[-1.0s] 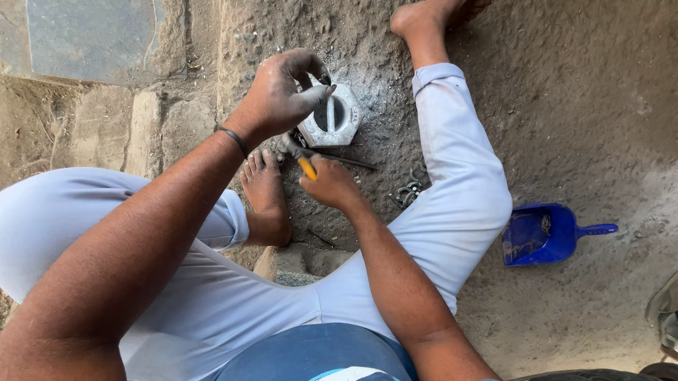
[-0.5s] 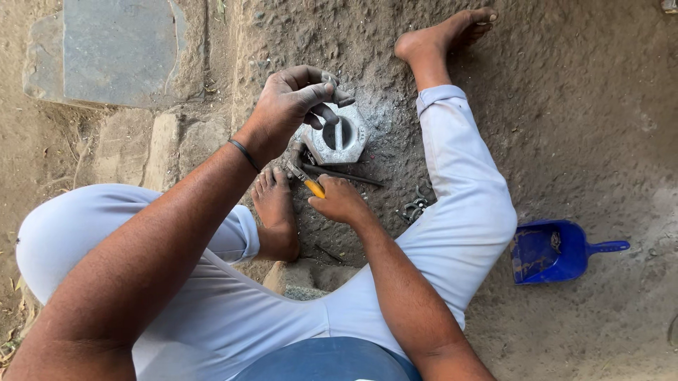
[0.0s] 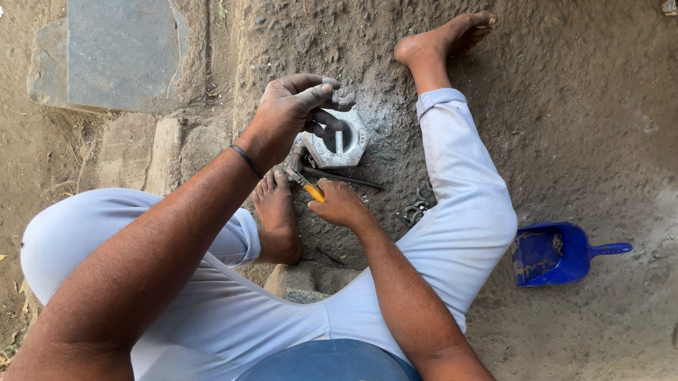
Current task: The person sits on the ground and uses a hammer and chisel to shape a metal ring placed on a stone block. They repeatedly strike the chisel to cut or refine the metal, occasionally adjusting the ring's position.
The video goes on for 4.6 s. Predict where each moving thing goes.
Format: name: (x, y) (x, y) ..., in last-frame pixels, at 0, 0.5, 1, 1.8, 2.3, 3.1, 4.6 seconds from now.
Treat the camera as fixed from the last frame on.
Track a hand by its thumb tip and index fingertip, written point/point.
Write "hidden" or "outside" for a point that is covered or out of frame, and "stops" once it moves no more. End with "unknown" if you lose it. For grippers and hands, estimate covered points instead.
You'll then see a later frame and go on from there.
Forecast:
yellow-handled pliers: (310, 189) (311, 189) (315, 201) (315, 159) (324, 157) (320, 165) (314, 201)
small metal chisel: (337, 104) (333, 100) (334, 102) (329, 104) (331, 110) (340, 113) (322, 111)
left hand: (327, 88)/(335, 87) (336, 99)/(336, 102) (332, 104)/(333, 105) (331, 107)/(328, 101) (321, 113)/(321, 109) (330, 116)/(331, 117) (307, 112)/(313, 110)
right hand: (312, 207)/(322, 194) (312, 205)/(322, 190) (321, 214)/(327, 203) (331, 176)/(316, 146) (338, 173)/(320, 148) (335, 169)/(320, 164) (314, 209)/(325, 200)

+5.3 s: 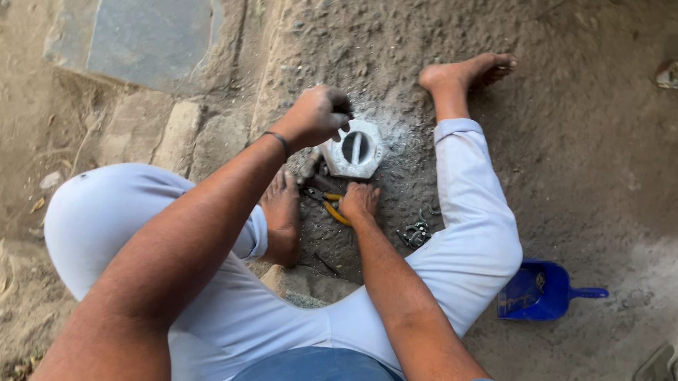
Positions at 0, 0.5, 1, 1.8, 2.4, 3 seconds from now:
metal hammer: (337, 184) (338, 175) (377, 160) (358, 159) (361, 154) (380, 149)
small metal chisel: (347, 115) (341, 99) (333, 137) stops
left hand: (343, 122)/(348, 119) (335, 101)/(339, 95) (329, 136)/(331, 132) (329, 139)/(328, 137) (328, 142)/(328, 138) (331, 145)/(327, 140)
right hand: (339, 197)/(350, 188) (345, 184)/(347, 193) (373, 172)/(368, 187) (354, 168)/(354, 186) (357, 161)/(358, 180) (368, 161)/(363, 172)

